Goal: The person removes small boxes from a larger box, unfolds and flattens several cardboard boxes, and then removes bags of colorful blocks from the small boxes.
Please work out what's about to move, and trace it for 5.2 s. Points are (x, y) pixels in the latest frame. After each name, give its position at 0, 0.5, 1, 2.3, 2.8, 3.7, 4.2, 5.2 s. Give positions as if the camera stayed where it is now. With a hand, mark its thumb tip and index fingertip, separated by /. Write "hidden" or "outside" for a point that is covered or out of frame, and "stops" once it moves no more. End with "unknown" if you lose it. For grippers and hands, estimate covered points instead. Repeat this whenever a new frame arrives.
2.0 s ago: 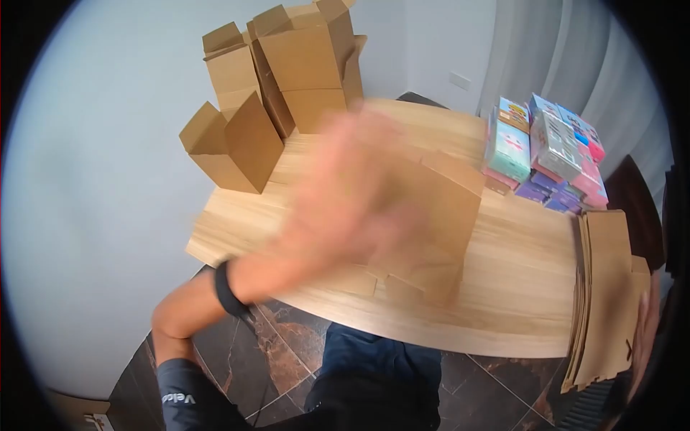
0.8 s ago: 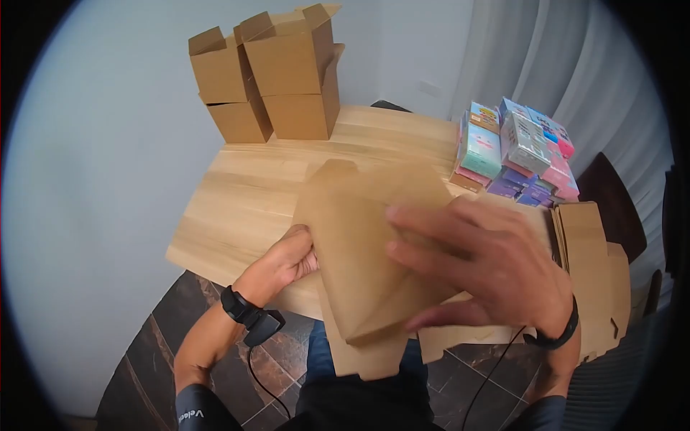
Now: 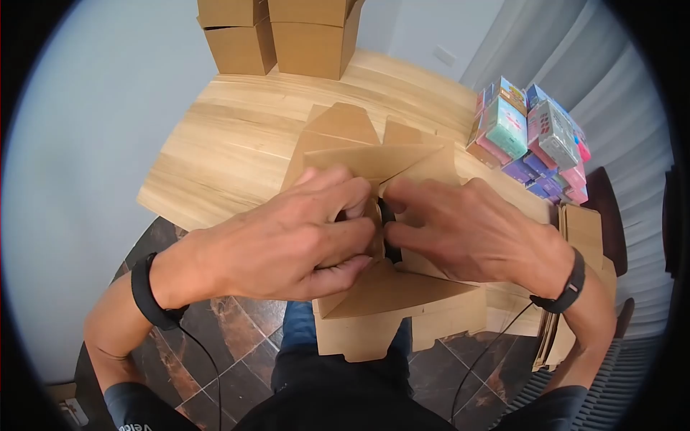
small brown cardboard box: (388, 232) (384, 230) (385, 219) (447, 159) (424, 203) (586, 310) (580, 297) (587, 301)
left hand: (357, 268)/(349, 253) (351, 266)/(320, 263) (206, 251)/(221, 242) (238, 177)/(316, 55) (427, 329)/(448, 276) (378, 248)/(394, 215) (378, 251)/(398, 222) (380, 253)/(402, 222)
right hand: (420, 243)/(413, 238) (420, 251)/(417, 249) (412, 239)/(418, 244) (520, 182)/(579, 136) (447, 242)/(423, 231) (594, 339)/(591, 337) (592, 324)/(587, 332) (581, 314)/(588, 300)

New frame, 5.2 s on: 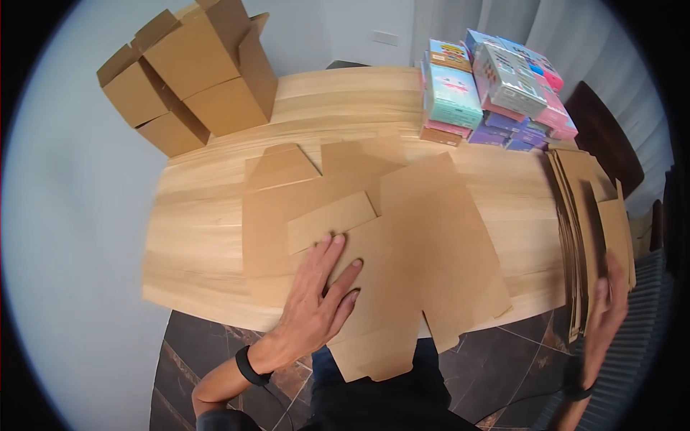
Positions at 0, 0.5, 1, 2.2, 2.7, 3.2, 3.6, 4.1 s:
stack of flattened cardboard boxes: (383, 248) (361, 257) (312, 241) (173, 232) stops
large brown cardboard box: (199, 48) (199, 48) (199, 48) (183, 6) (326, 267) (343, 303) (346, 296) (385, 309)
left hand: (347, 293)/(355, 260) (262, 248)/(240, 222) (238, 252)/(230, 236) outside (254, 213)/(257, 208) (253, 268)/(253, 216) (310, 318)/(285, 220) (311, 315)/(256, 210)
right hand: (603, 279)/(609, 257) (485, 282)/(518, 225) (399, 253)/(406, 242) (431, 306)/(428, 297) outside/(544, 400) (372, 323)/(347, 283) (357, 362)/(357, 331) (431, 403)/(450, 384)

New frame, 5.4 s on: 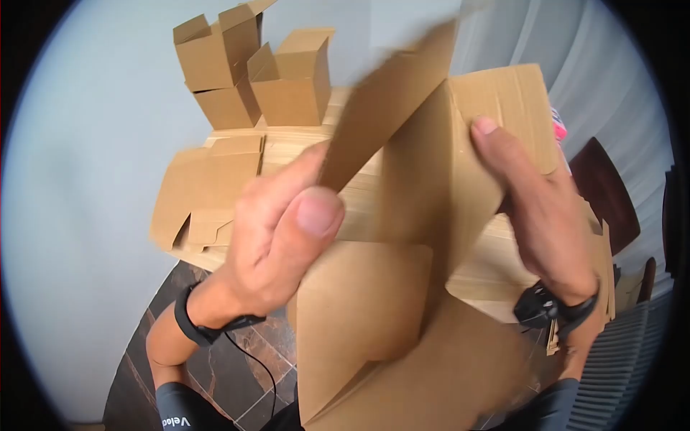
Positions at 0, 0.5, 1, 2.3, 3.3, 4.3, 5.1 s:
large brown cardboard box: (415, 226) (420, 240) (417, 283) (578, 268) (584, 258) stops
large brown cardboard box: (293, 86) (293, 86) (293, 86) (293, 86) (293, 86) (380, 218) (377, 275)
left hand: (304, 192)/(335, 191) (371, 301)/(364, 219) (333, 285)/(321, 262) (417, 287)/(426, 281) (394, 296)/(417, 268) (343, 148)/(356, 153) (362, 255)/(377, 191)
right hand: (476, 127)/(457, 120) (458, 295)/(474, 274) (456, 340)/(468, 319) (607, 297)/(604, 299) (595, 295)/(612, 280) (493, 390)/(541, 298) (408, 295)/(406, 285)

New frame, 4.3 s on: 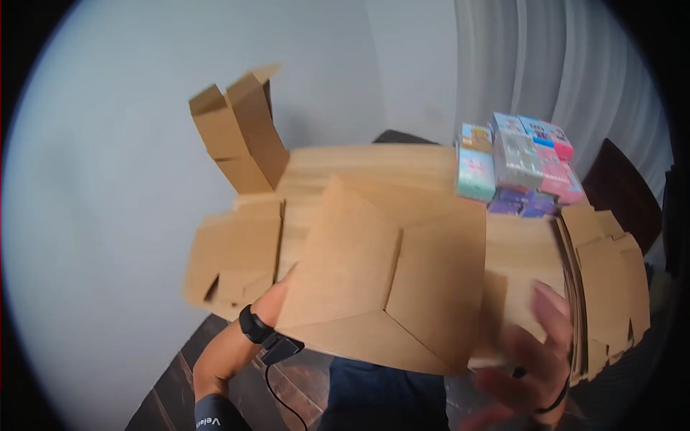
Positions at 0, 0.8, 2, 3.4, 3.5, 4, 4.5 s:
large brown cardboard box: (388, 275) (386, 327) (375, 321) (417, 273) (413, 292) (458, 346) (501, 331)
left hand: (338, 223)/(354, 223) (367, 311)/(376, 255) (348, 289)/(372, 225) (302, 321)/(327, 291) (344, 375)/(373, 338) (422, 417)/(451, 392) outside
right hand: outside/(509, 352) (407, 345)/(405, 337) (365, 319)/(367, 313) (432, 300)/(473, 249) (464, 332)/(524, 284) (522, 388)/(549, 381) (554, 409)/(559, 372)

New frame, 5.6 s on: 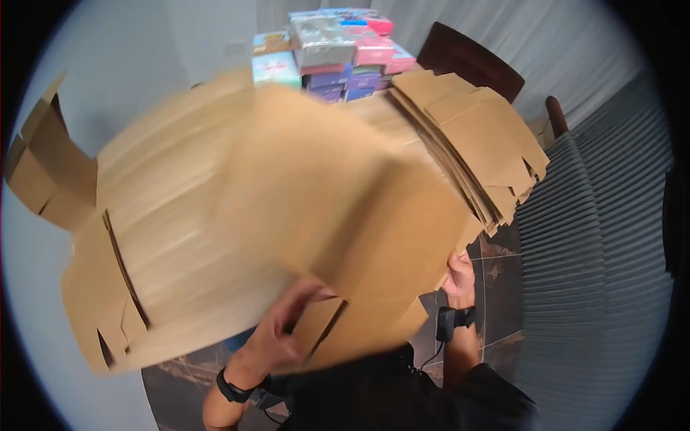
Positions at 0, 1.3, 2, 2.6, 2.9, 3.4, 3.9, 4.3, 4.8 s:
large brown cardboard box: (345, 232) (475, 136) (483, 134) stops
small brown cardboard box: (38, 162) (38, 162) (38, 162) (45, 183) (50, 165) (43, 147) (131, 153) (227, 196) (254, 252)
left hand: (267, 334)/(332, 286) (334, 279)/(347, 259) (255, 299)/(236, 260) unknown
right hand: (453, 255)/(440, 232) (527, 157)/(542, 165) (552, 162)/(555, 144) (353, 235)/(346, 230) (353, 231)/(348, 225) (352, 232)/(346, 225) (396, 249)/(365, 164) (402, 233)/(387, 164) (315, 322)/(252, 278)

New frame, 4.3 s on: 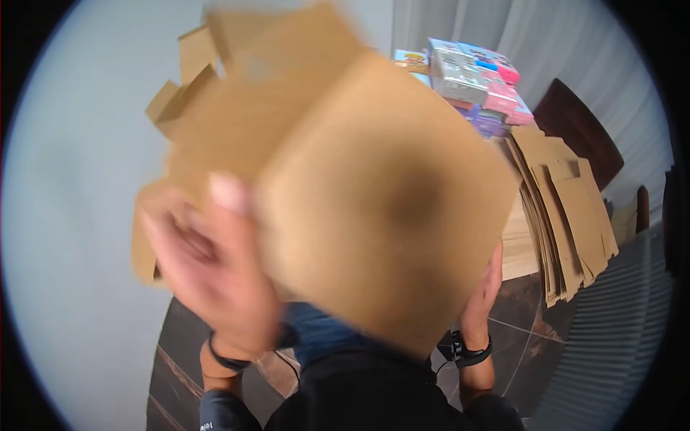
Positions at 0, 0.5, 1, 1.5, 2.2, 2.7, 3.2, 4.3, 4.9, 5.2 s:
small brown cardboard box: (345, 183) (342, 241) (350, 242) (367, 233) (408, 250) (468, 243) (489, 257) (581, 213) (578, 207) (578, 207)
small brown cardboard box: (178, 97) (178, 97) (178, 97) (178, 97) (178, 97) (178, 97) (178, 97) (178, 97) (178, 97) (193, 109)
left hand: (244, 193)/(258, 207) (290, 212)/(301, 208) (308, 278)/(284, 205) (258, 201)/(264, 194) (408, 281)/(424, 250) (311, 411)/(349, 402) (337, 281)/(340, 252) (419, 300)/(434, 292) (312, 163)/(298, 100) (200, 91)/(189, 97)
right hand: (485, 263)/(489, 205) (386, 311)/(357, 253) (378, 273)/(369, 255) (426, 284)/(418, 275) (478, 307)/(471, 267) (507, 326)/(507, 322) (538, 332)/(536, 323) (595, 255)/(593, 272) (619, 291)/(624, 287) (559, 320)/(559, 319)

